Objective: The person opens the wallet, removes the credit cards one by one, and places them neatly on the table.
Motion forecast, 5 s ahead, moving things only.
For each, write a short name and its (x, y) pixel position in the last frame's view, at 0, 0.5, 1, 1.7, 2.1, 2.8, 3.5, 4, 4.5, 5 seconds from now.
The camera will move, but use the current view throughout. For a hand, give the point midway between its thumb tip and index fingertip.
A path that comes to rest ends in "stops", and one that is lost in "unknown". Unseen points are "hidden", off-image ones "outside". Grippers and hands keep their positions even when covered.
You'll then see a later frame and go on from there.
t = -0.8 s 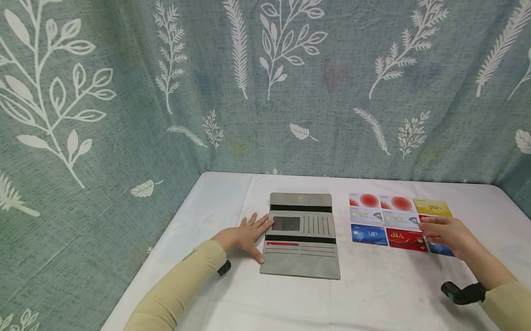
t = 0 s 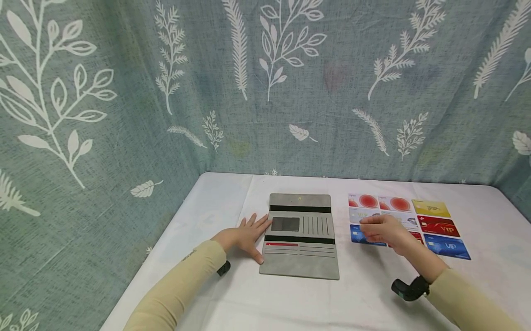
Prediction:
right hand: (348, 225) (320, 229) (303, 234) (290, 240) (286, 242) (282, 243) (284, 243) (282, 238) stops

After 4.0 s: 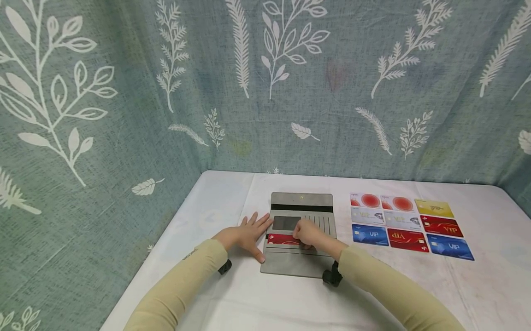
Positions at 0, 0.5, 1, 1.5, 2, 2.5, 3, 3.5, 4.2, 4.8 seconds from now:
red VIP card: (285, 240) (285, 239) (284, 239) (284, 237) (286, 233) (294, 233) (311, 238) (331, 240) (349, 246) (366, 250)
right hand: (284, 237) (283, 234) (283, 238) (283, 233) (285, 226) (294, 224) (311, 229) (329, 232) (348, 238) (365, 242)

